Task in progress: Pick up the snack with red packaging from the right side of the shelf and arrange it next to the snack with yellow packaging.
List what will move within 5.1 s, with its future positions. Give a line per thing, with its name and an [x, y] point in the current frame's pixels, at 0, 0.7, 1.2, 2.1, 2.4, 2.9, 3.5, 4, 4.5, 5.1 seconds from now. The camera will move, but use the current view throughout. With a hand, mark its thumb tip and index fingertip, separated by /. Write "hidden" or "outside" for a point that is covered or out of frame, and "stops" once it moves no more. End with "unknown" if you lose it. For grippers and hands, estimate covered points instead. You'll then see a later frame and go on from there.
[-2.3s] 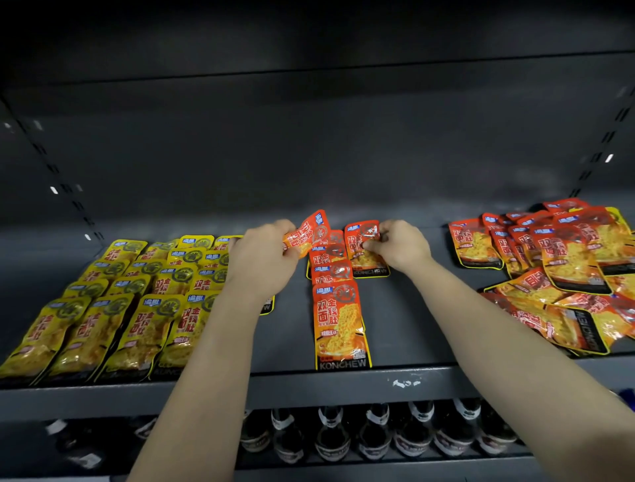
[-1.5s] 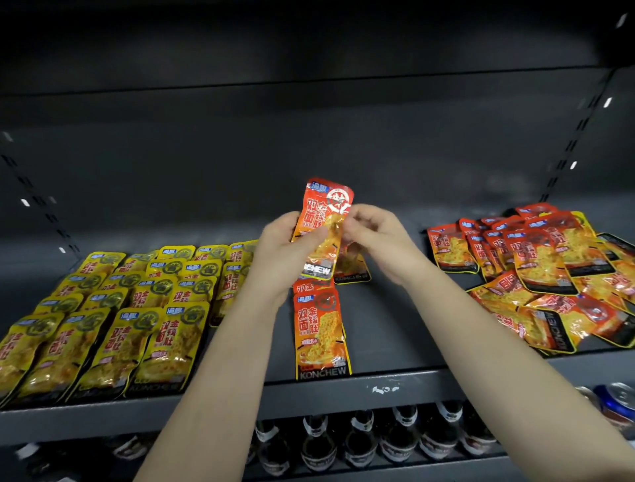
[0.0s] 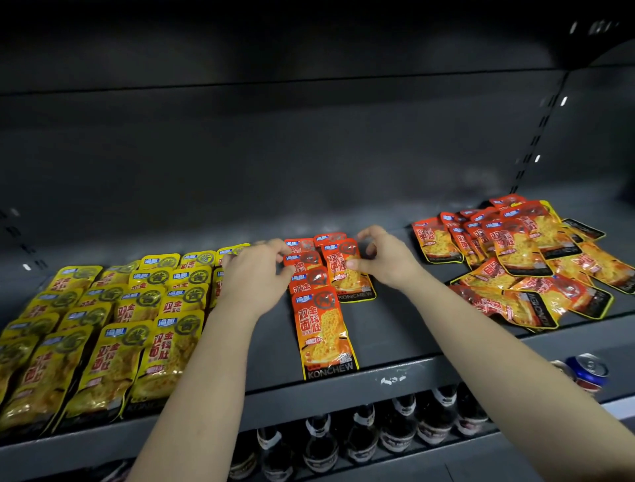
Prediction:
red snack packet: [437, 241] [437, 241] [437, 241] [452, 219] [529, 207] [584, 211] [608, 227] [599, 235] [520, 235] [403, 272]
red snack packet: [517, 247] [517, 247] [517, 247] [517, 247] [517, 247] [517, 247] [519, 244] [530, 233] [439, 227] [308, 257]
left hand: [291, 263]/[288, 249] [343, 248]/[344, 233] [433, 234]/[429, 221] [464, 229]/[446, 205] [537, 223]/[521, 201] [528, 212]/[512, 216] [537, 246]/[490, 244] [536, 236]/[510, 215] [433, 234]/[417, 217] [308, 268]/[289, 253]
right hand: [345, 263]/[359, 241] [410, 250]/[412, 238] [490, 238]/[489, 226] [520, 235]/[514, 223] [547, 197]/[533, 204] [574, 203]/[569, 201] [592, 218]/[589, 215] [582, 228]/[578, 224] [503, 228]/[512, 234] [386, 262]/[396, 265]

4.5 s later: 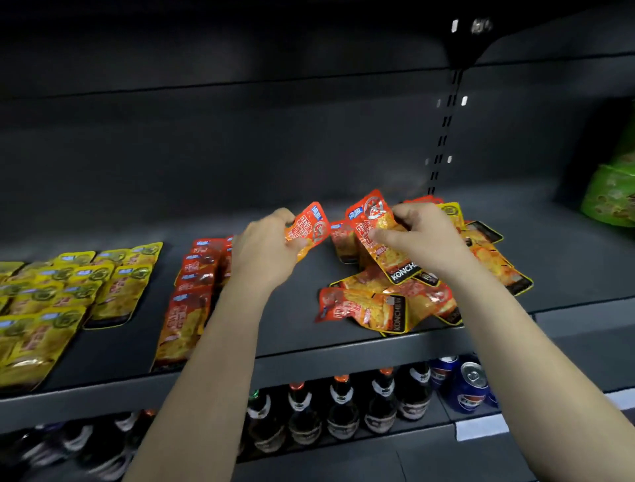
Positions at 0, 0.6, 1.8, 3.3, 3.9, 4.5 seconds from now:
red snack packet: [383, 238] [277, 271] [250, 284] [237, 268] stops
red snack packet: [307, 230] [160, 257] [159, 261] [228, 304] [231, 317] [236, 318]
left hand: [303, 236]/[293, 219] [165, 267]/[154, 252] [170, 267]/[159, 253] [171, 284]/[171, 272] [174, 286]/[175, 272] [244, 268]/[247, 256]
right hand: [365, 232]/[383, 237] [253, 262]/[266, 265] [237, 274]/[248, 270] [233, 287]/[239, 281] [230, 302]/[249, 298] [287, 253]/[303, 256]

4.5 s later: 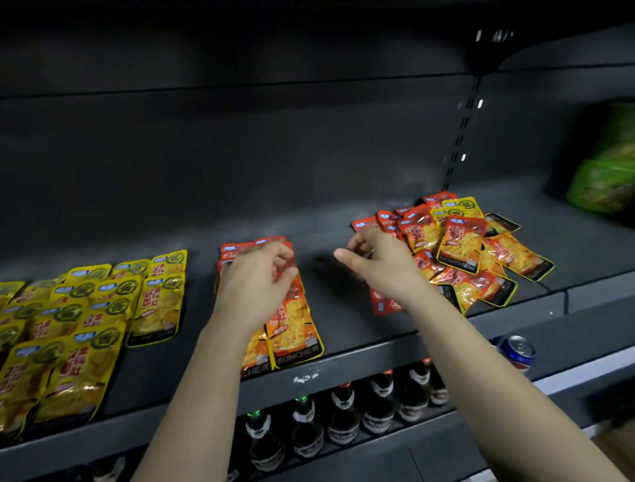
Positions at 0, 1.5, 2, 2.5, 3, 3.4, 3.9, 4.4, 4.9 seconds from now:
red snack packet: [461, 244] [470, 216] [471, 214] [495, 215] [502, 220] [496, 218] [466, 218] [384, 229] [322, 242]
red snack packet: [395, 241] [395, 241] [395, 241] [395, 241] [401, 229] [404, 225] [384, 218] [297, 237] [242, 240]
left hand: [292, 271]/[293, 258] [498, 217]/[473, 210] [495, 218]/[468, 208] [422, 212]/[399, 224] [435, 231]/[400, 230] [427, 224]/[410, 214] [393, 228]/[385, 213] [298, 249]/[292, 233] [242, 247]/[229, 234]
right hand: [334, 252]/[349, 255] [483, 209]/[478, 213] [478, 205]/[461, 211] [493, 206]/[486, 211] [500, 212]/[493, 217] [493, 209]/[488, 213] [459, 209]/[462, 215] [376, 224]/[383, 228] [314, 239]/[324, 239]

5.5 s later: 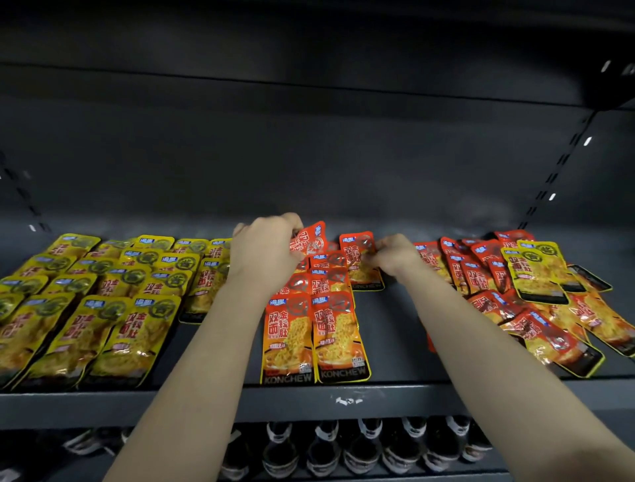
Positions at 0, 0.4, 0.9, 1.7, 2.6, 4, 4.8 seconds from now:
red snack packet: [361, 260] [361, 262] [357, 245] stops
red snack packet: [309, 241] [311, 245] [348, 248] [375, 279] [370, 284] [362, 273] [362, 273]
red snack packet: [433, 341] [433, 341] [433, 341] [433, 341] [433, 341] [433, 341] [477, 304]
left hand: [309, 248]/[298, 228] [315, 253]/[303, 231] [359, 246]/[344, 228] [288, 254]/[281, 241] [295, 259]/[288, 243] [470, 332]/[457, 296] [461, 320]/[451, 289]
right hand: [359, 257]/[368, 261] [360, 254]/[378, 251] [349, 238]/[344, 227] [370, 264]/[378, 259] [366, 268]/[389, 261] [476, 330]/[475, 307] [495, 307]/[503, 283]

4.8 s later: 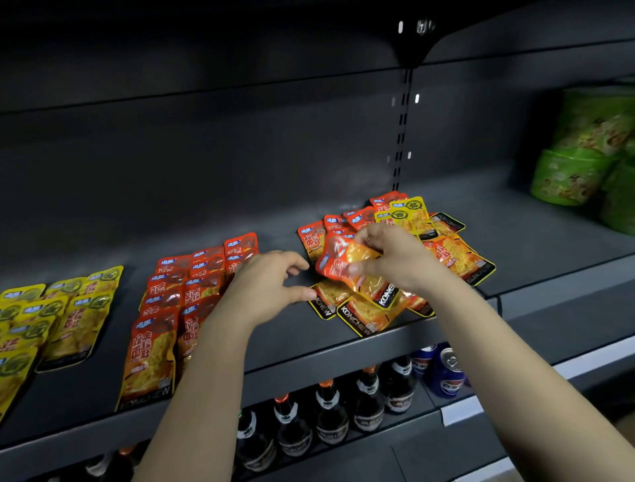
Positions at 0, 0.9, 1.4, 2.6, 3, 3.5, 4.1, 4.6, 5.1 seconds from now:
red snack packet: [358, 271] [425, 238] [428, 228] [259, 271] [247, 290] [247, 296] [241, 277] stops
red snack packet: [368, 311] [387, 305] [397, 297] [134, 291] [133, 294] [122, 295] [144, 287] [171, 292] [239, 301]
left hand: [316, 294]/[310, 266] [404, 299]/[380, 267] [410, 298]/[391, 274] [155, 300]/[140, 283] [151, 304]/[138, 286] [148, 299]/[132, 288] [170, 293]/[160, 283] [197, 280]/[196, 264] [162, 298]/[155, 285]
right hand: [345, 273]/[350, 249] [417, 237]/[419, 223] [421, 226]/[423, 215] [246, 271]/[247, 265] [241, 285]/[244, 272] [242, 289]/[249, 282] [239, 259]/[247, 265] [178, 300]/[187, 263] [246, 289]/[247, 274]

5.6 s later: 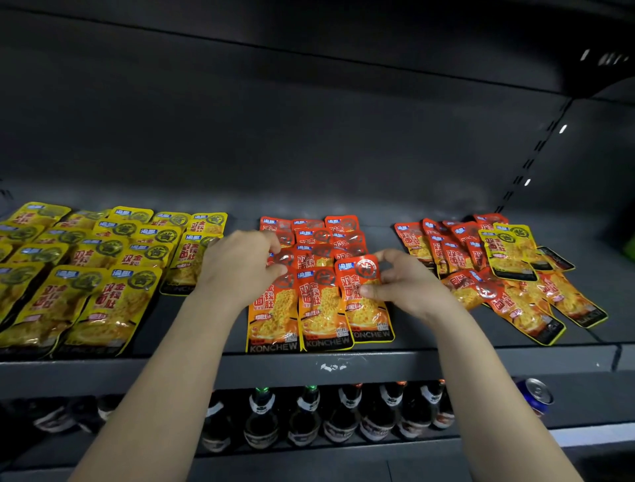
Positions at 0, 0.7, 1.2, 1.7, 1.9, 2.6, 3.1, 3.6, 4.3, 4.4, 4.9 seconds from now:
red snack packet: [461, 289] [461, 289] [461, 289] [461, 289] [484, 293] [498, 276] [592, 296] [615, 297] [622, 296] [620, 296] [601, 287]
red snack packet: [524, 312] [524, 312] [524, 312] [524, 312] [524, 312] [524, 312] [526, 313] [527, 314] [520, 311] [515, 309] [502, 269]
left hand: [289, 260]/[279, 242] [301, 259]/[291, 244] [361, 261]/[360, 249] [460, 277]/[452, 265] [474, 287]/[458, 262] [478, 284]/[465, 253] [544, 294]/[545, 290] [523, 285]/[479, 285] [531, 306]/[484, 266] [526, 303]/[485, 255] [510, 283]/[486, 240]
right hand: [358, 295]/[362, 271] [358, 295]/[380, 266] [422, 274]/[429, 269] [511, 287]/[515, 279] [518, 294]/[522, 285] [530, 289]/[531, 285] [566, 285]/[551, 271] [579, 284]/[574, 274] [585, 283]/[582, 275] [585, 282]/[579, 274] [567, 276]/[561, 266]

